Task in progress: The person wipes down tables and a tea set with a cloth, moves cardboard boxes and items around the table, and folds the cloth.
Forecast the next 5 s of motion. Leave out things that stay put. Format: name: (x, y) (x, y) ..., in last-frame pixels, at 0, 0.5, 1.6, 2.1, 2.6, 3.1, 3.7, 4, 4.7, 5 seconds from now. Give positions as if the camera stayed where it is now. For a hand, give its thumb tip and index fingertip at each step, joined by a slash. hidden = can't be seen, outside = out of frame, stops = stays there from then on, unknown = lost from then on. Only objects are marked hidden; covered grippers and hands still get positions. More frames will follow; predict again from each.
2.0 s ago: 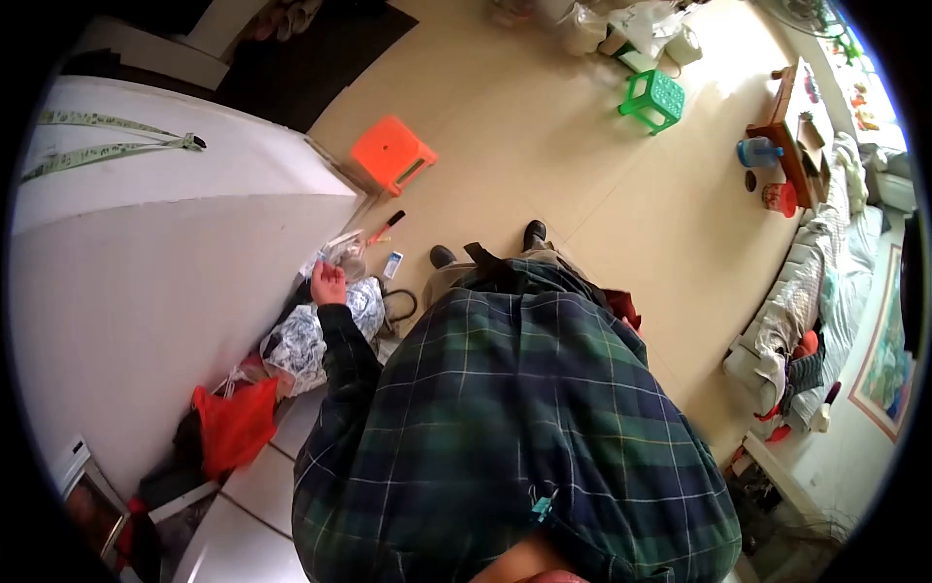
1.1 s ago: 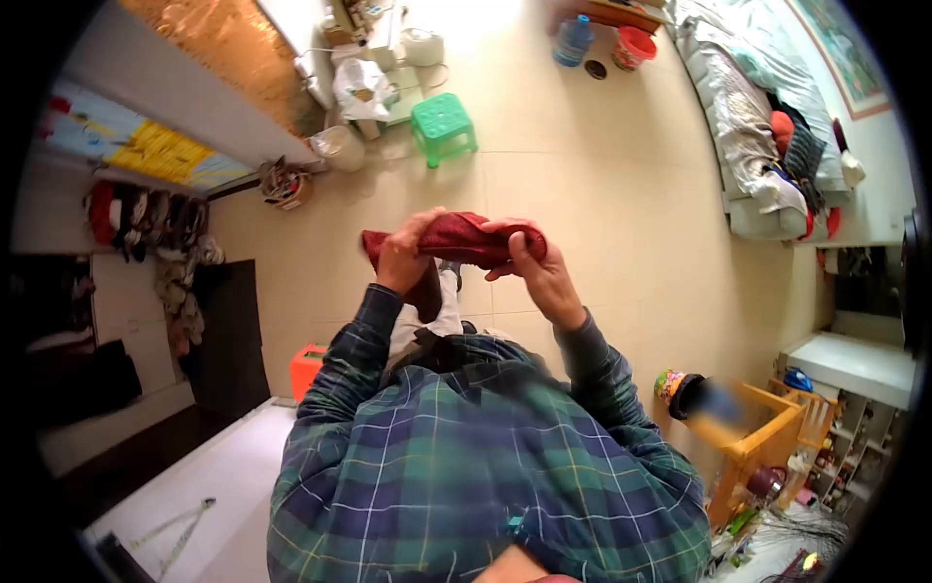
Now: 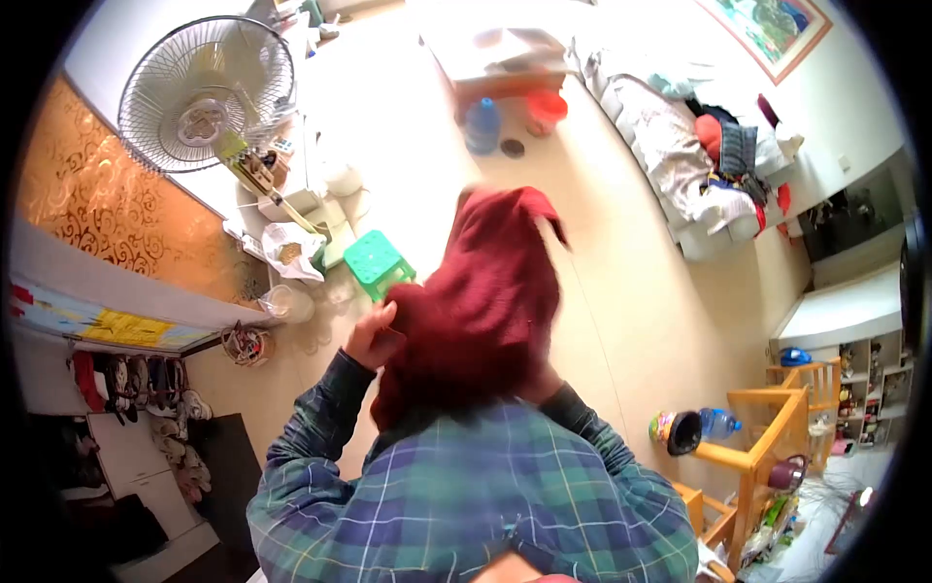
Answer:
dark red cloth: (473, 306) (512, 322) (553, 291) (577, 171) (623, 99) (601, 45) (572, 19) (555, 10) (528, 5) (513, 30)
left hand: (375, 280)/(411, 278) (450, 306)/(456, 296) (499, 286)/(492, 263) (531, 169)/(533, 163) (606, 77)/(607, 86) (599, 42)/(591, 40) (574, 18)/(565, 16) (557, 8)/(547, 8) (550, 36)/(549, 42) (536, 61)/(534, 69)
right hand: (512, 350)/(517, 307) (557, 329)/(571, 312) (599, 295)/(591, 271) (618, 195)/(612, 177) (650, 100)/(645, 104) outside outside outside outside/(524, 1) (510, 32)/(504, 26)

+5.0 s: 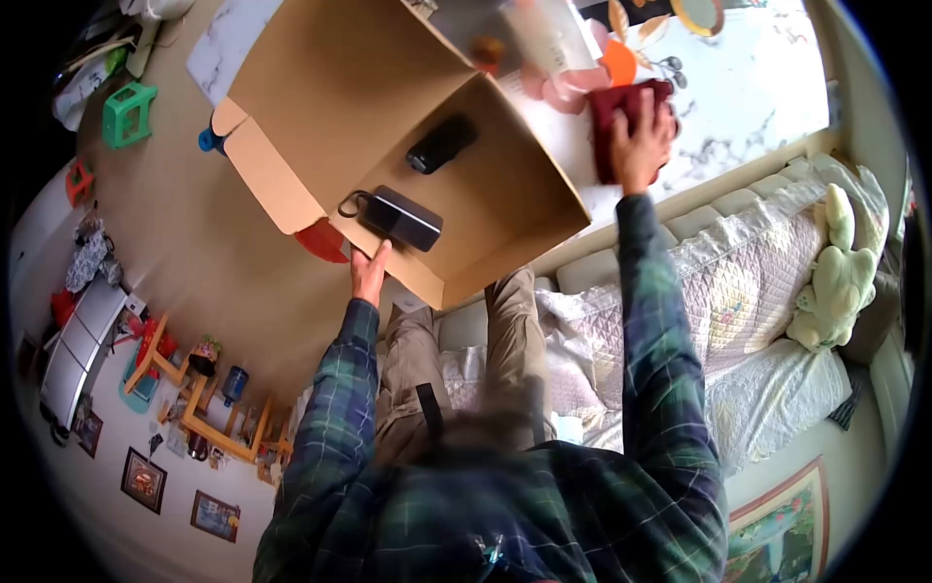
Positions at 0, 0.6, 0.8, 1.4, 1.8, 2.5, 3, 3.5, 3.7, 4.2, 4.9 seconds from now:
dark red cloth: (629, 128) (635, 125) (635, 125) (635, 125) (635, 125) (635, 125) (635, 125) (635, 125) (633, 120) (360, 201) (568, 235)
brown cardboard box: (403, 153) (393, 172) (386, 175) (460, 265) (449, 266) (445, 219) (348, 175) (284, 72) (283, 65) stops
left hand: (387, 242)/(371, 230) (260, 183)/(276, 169) (260, 209)/(259, 184) (325, 289)/(350, 264) (353, 297)/(352, 266) (390, 275)/(358, 267) (321, 268)/(334, 260) (228, 130)/(242, 124) (233, 175)/(246, 164) (316, 282)/(338, 272) (354, 312)/(371, 310)
right hand: (612, 119)/(638, 94) (536, 222)/(547, 187) (550, 209)/(557, 181) (572, 228)/(573, 211) (530, 233)/(532, 217) (538, 223)/(567, 202) (424, 158)/(438, 121) (477, 112)/(480, 73) (625, 123)/(652, 88) (355, 217)/(340, 200) (559, 245)/(578, 218)

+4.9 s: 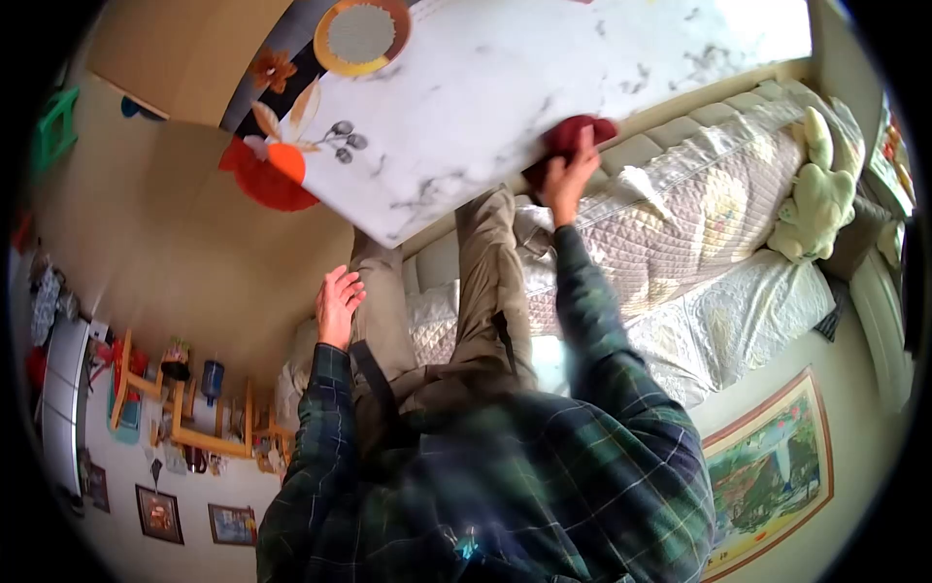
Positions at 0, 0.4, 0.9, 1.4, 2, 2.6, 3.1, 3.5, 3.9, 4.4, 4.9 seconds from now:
dark red cloth: (569, 146) (288, 260) (462, 87) outside (323, 156) (657, 83) hidden outside outside (505, 31) (276, 101)
white and orange tissue pack: outside outside outside outside outside outside outside (480, 27) (350, 185) (344, 288) (347, 286)
left hand: (326, 272)/(344, 265) (279, 292)/(294, 279) (306, 278)/(321, 269) (317, 275)/(330, 267) (306, 218)/(302, 211) outside outside (423, 34)/(413, 29) (309, 208)/(298, 206) (316, 308)/(304, 303) (313, 302)/(305, 297)
right hand: (559, 158)/(583, 125) (305, 273)/(285, 238) (439, 121)/(449, 75) outside (364, 188)/(317, 151) (647, 76)/(676, 58) unknown

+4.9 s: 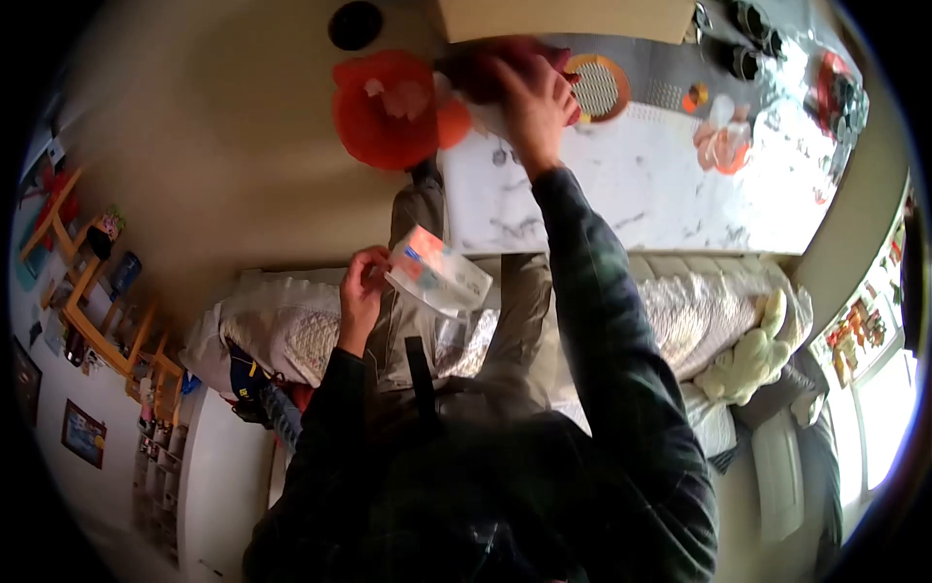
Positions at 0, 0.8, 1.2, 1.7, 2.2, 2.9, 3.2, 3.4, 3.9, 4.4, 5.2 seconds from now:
dark red cloth: (513, 77) (524, 165) (442, 123) (553, 247) (748, 244) (778, 248) (792, 247) (790, 248) (817, 238) (827, 249) (816, 238)
white and orange tissue pack: (438, 273) (587, 77) stops
left hand: (384, 267)/(382, 259) (473, 163)/(461, 143) (384, 238)/(387, 234) (472, 209)/(476, 204) (727, 191)/(735, 180) (733, 199)/(746, 170) (734, 198)/(745, 170) (726, 200)/(738, 169) (811, 179)/(813, 171) (809, 175)/(811, 149) (804, 173)/(807, 149)
right hand: (514, 90)/(494, 60) (511, 195)/(508, 160) (428, 137)/(412, 109) (534, 272)/(540, 245) (740, 249)/(755, 239) (779, 243)/(789, 251) (795, 241)/(801, 249) (793, 243)/(799, 252) (814, 244)/(816, 237) (831, 248)/(830, 241) (819, 229)/(819, 221)

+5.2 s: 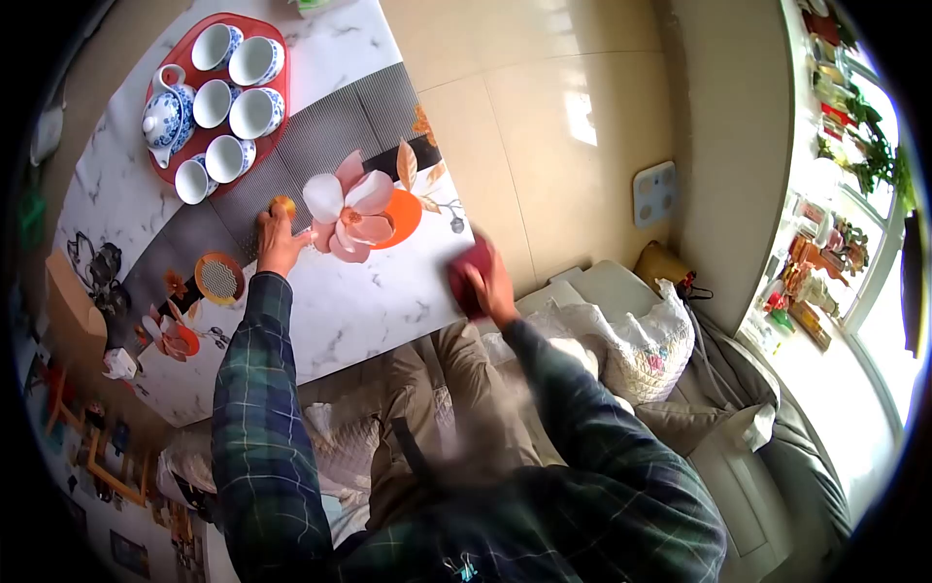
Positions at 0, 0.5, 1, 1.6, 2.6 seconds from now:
dark red cloth: (470, 277) (424, 243) (507, 365) (426, 492) outside
left hand: (310, 233)/(282, 202) (309, 228)/(282, 197) (413, 367)/(393, 334) (383, 545)/(368, 538) outside
right hand: (465, 260)/(483, 234) (398, 240)/(388, 211) (502, 341)/(499, 328) (467, 452)/(457, 432) (255, 580)/(246, 570)

